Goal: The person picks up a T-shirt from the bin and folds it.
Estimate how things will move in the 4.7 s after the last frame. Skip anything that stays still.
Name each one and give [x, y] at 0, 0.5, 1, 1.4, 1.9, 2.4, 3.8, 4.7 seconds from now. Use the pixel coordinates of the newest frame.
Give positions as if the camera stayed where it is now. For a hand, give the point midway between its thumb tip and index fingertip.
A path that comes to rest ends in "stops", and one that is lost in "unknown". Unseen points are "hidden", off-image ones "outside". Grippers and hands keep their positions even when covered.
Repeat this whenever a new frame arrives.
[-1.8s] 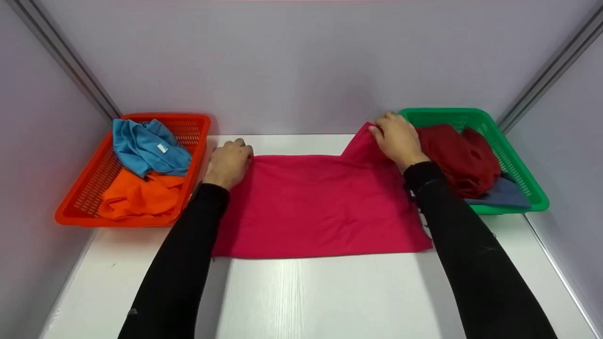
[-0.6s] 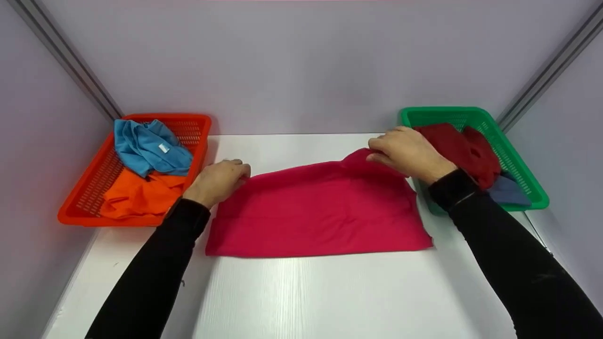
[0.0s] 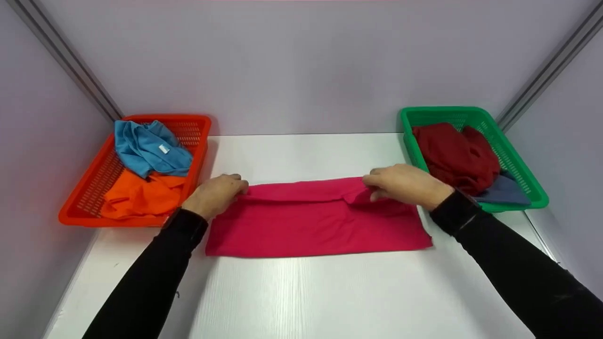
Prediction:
left hand: [241, 196] [234, 204] [233, 205] [267, 199] [275, 203] [271, 197] [287, 215] [303, 239]
right hand: [372, 197] [382, 238] [382, 242] [358, 219] [353, 223] [361, 224] [338, 207] [327, 203]

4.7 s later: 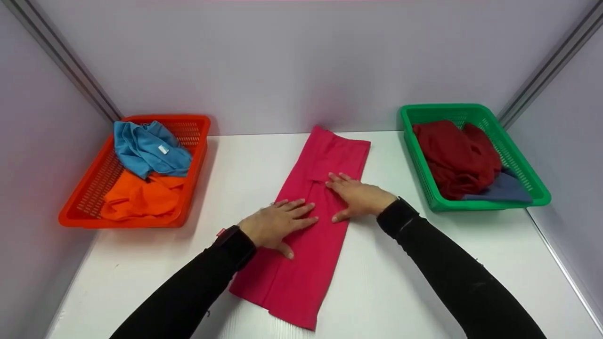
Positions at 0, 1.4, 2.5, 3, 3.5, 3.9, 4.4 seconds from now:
pink T-shirt: [311, 222] [318, 222] [320, 218] [320, 218] [318, 194] [318, 201] [318, 214]
left hand: [303, 239] [303, 222] [289, 250] [300, 267] [298, 230] [295, 228] [298, 206]
right hand: [327, 202] [324, 216] [352, 245] [343, 262] [342, 229] [356, 229] [349, 207]

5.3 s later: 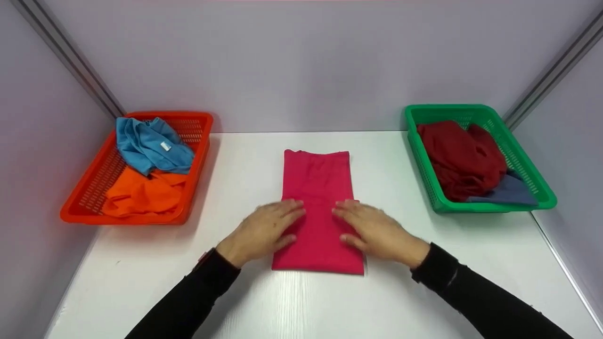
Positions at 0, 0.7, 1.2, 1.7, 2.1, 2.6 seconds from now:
pink T-shirt: [318, 213] [318, 211] [319, 189] [319, 219] [317, 209] [313, 214]
left hand: [298, 224] [289, 250] [288, 213] [283, 198] [285, 173] [308, 216]
right hand: [337, 226] [342, 254] [357, 213] [357, 194] [347, 172] [319, 212]

